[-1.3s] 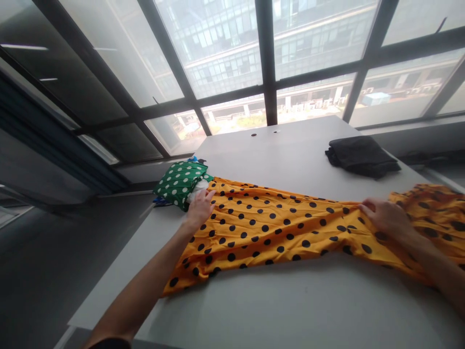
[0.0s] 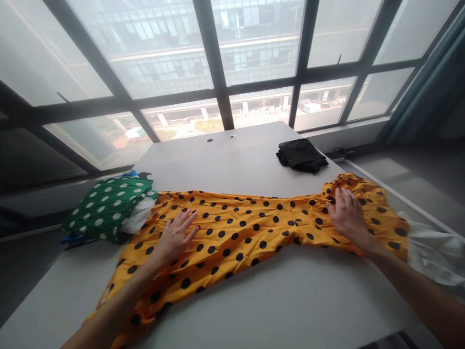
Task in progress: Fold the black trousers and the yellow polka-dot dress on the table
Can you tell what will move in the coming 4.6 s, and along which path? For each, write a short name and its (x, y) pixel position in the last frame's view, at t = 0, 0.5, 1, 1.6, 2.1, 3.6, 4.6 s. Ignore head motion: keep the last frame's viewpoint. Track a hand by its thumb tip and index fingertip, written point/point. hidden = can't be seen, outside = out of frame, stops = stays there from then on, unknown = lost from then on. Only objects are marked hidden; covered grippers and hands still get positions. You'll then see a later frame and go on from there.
yellow polka-dot dress: (243, 231) (242, 257) (264, 257) (251, 257) (237, 262) (229, 248) (229, 245)
left hand: (196, 227)/(197, 212) (175, 266)/(179, 245) (147, 261)/(140, 246) (174, 246)/(176, 231) (208, 282)/(210, 256) (292, 233)/(296, 215) (292, 232)/(295, 216)
right hand: (326, 202)/(333, 188) (336, 215)/(336, 200) unknown

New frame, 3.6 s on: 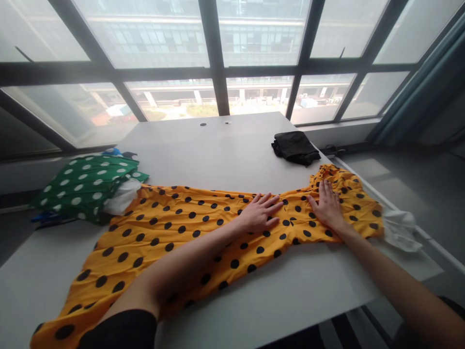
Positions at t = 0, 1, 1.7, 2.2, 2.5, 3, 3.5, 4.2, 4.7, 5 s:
yellow polka-dot dress: (218, 233) (218, 230) (217, 234) (201, 240) (196, 242) (199, 242) (200, 239) (205, 238) (192, 250) (190, 252)
left hand: (280, 220)/(285, 204) (280, 220)/(284, 205) (279, 220)/(284, 205) (264, 189)/(272, 196) (265, 206)/(261, 200) (261, 198)/(260, 197) (263, 215)/(259, 192) (231, 204)/(245, 188) (178, 280)/(183, 264) (156, 280)/(169, 260)
right hand: (310, 195)/(321, 182) (371, 205)/(372, 211) (368, 193)/(370, 190) (268, 216)/(263, 215) (268, 225)/(261, 219) (281, 181)/(283, 184) (257, 181)/(256, 180) (240, 159)/(237, 155) (181, 201)/(186, 197) (175, 190)/(179, 186)

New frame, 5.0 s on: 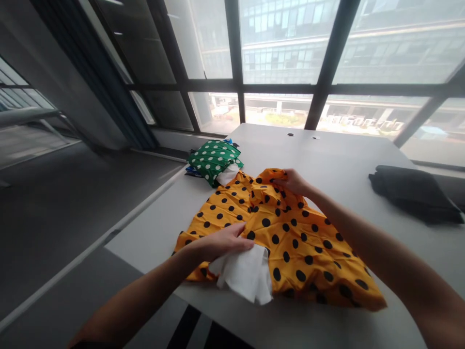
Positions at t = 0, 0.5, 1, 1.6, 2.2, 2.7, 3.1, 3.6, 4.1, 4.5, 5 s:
yellow polka-dot dress: (272, 238) (261, 239) (311, 258) (322, 262) (325, 266) (325, 263) (313, 255) (299, 232) (298, 229) stops
left hand: (256, 245)/(258, 234) (207, 234)/(208, 225) (266, 247)/(266, 241) (247, 252)/(258, 230) (258, 248)/(265, 258) (291, 228)/(292, 229) (302, 219)/(300, 203) (291, 205)/(290, 192) (289, 200)/(288, 188) unknown
right hand: (271, 182)/(271, 179) (233, 189)/(236, 185) (288, 194)/(289, 194) (289, 184)/(293, 189) (292, 183)/(292, 187) (288, 175)/(289, 174) (306, 204)/(309, 193) (363, 232)/(360, 219) (393, 283)/(399, 288) (411, 299)/(404, 293) (343, 229)/(347, 215)

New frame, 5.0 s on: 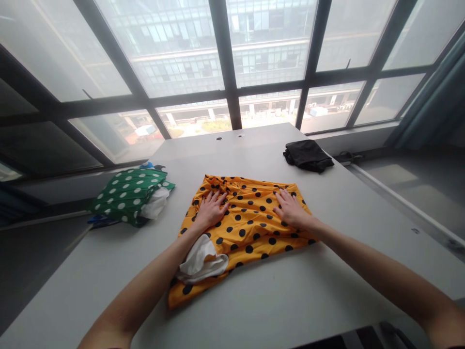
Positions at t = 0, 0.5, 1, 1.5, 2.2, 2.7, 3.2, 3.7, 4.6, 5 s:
left hand: (228, 203)/(226, 193) (226, 205)/(219, 194) (272, 215)/(272, 199) (273, 215)/(271, 200) (304, 189)/(293, 189) (300, 185)/(297, 188) (312, 192)/(311, 185) (326, 236)/(324, 217) (270, 213)/(270, 197) (271, 210)/(270, 197)
right hand: (275, 206)/(276, 193) (293, 206)/(300, 194) (274, 209)/(272, 197) (309, 203)/(304, 199) (318, 229)/(317, 231) (321, 236)/(324, 242) (338, 225)/(342, 241) (290, 202)/(290, 192) (263, 195)/(265, 186) (277, 207)/(282, 194)

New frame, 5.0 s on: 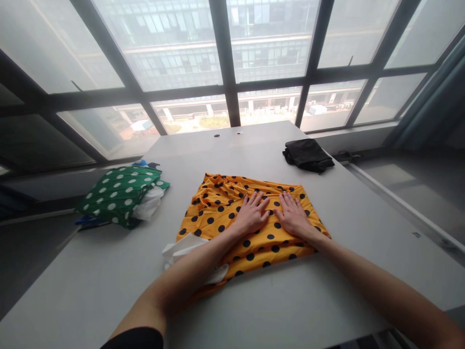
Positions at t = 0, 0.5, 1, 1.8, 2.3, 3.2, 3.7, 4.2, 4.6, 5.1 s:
left hand: (270, 212)/(270, 199) (261, 208)/(261, 195) (235, 192)/(228, 182) (269, 231)/(275, 212) (290, 256)/(299, 237) (240, 240)/(243, 216) (232, 222)/(230, 206) unknown
right hand: (276, 209)/(281, 195) (286, 207)/(292, 194) (285, 207)/(291, 194) (286, 207)/(291, 194) (285, 206)/(289, 193) (285, 206)/(289, 194) (286, 204)/(288, 193) (294, 202)/(298, 193) (287, 204)/(289, 191) unknown

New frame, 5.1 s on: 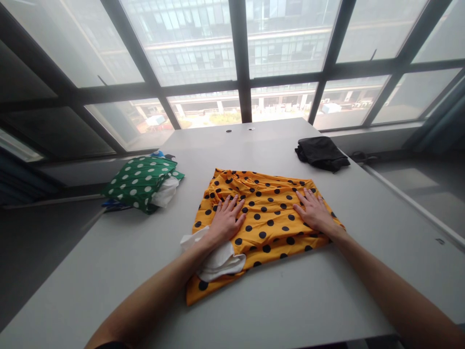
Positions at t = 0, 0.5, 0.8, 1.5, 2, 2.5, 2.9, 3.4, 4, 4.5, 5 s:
yellow polka-dot dress: (260, 220) (261, 220) (260, 220) (260, 220) (260, 220) (259, 220) (258, 220) (257, 219) (255, 219) (242, 224) (234, 231)

